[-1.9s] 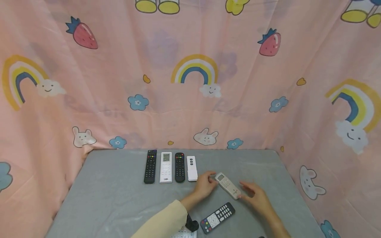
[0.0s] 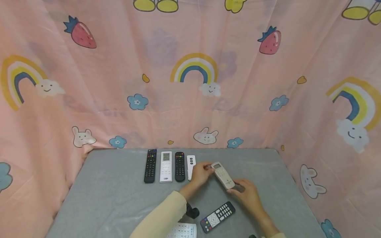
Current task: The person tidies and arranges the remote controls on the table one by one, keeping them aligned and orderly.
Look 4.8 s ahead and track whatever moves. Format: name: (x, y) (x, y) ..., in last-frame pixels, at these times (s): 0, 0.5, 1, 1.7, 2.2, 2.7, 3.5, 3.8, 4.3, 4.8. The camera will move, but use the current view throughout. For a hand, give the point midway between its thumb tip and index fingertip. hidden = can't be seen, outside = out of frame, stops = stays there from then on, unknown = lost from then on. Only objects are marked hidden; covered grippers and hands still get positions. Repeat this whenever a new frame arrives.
beige remote with small screen: (223, 176) (216, 170) (208, 167) (205, 166) stops
left hand: (219, 165) (213, 160) (207, 155) (206, 155) (205, 155) (205, 156) (204, 156) (204, 155) (210, 202) (213, 222)
right hand: (234, 184) (226, 180) (217, 176) (213, 175) (212, 176) (212, 177) (212, 176) (218, 175) (232, 196) (234, 206)

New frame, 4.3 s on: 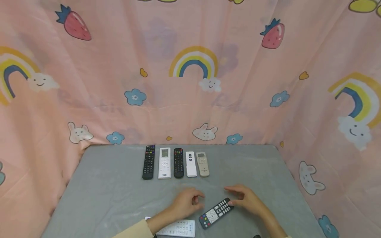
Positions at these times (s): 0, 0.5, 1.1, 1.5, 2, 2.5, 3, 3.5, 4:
black remote with white buttons: (216, 213) (216, 212) (217, 208) (215, 195) (214, 186) (213, 181) (214, 179) (213, 178) (214, 174)
left hand: (210, 199) (213, 218) (211, 215) (206, 194) (204, 177) (205, 169) (207, 164) (209, 161) (211, 157)
right hand: (231, 193) (233, 202) (233, 199) (234, 195) (231, 193) (228, 190) (227, 188) (224, 189) (224, 183)

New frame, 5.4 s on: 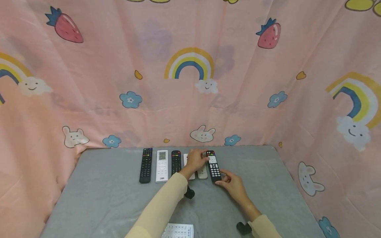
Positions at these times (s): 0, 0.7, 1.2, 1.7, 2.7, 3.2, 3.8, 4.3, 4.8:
long white remote with colored buttons: (174, 231) (174, 231) (174, 231) (174, 231) (174, 231) (174, 231) (166, 233) (171, 217) (184, 204)
left hand: (214, 153) (213, 155) (213, 155) (213, 155) (187, 175) (160, 215) (154, 228) (157, 211) (169, 194)
right hand: (222, 175) (221, 175) (221, 175) (221, 176) (209, 200) (195, 225) (193, 231) (199, 217) (210, 209)

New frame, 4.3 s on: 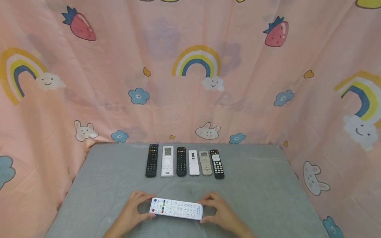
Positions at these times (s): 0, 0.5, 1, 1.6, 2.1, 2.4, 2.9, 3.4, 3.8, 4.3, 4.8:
long white remote with colored buttons: (176, 209) (189, 197) (199, 187) (215, 173) (224, 166) (227, 162) stops
left hand: (162, 205) (174, 188) (185, 174) (205, 156) (216, 148) (221, 144) (226, 145) (228, 146) (227, 147) stops
right hand: (203, 211) (214, 204) (220, 198) (231, 188) (236, 182) (239, 179) (242, 177) (241, 177) stops

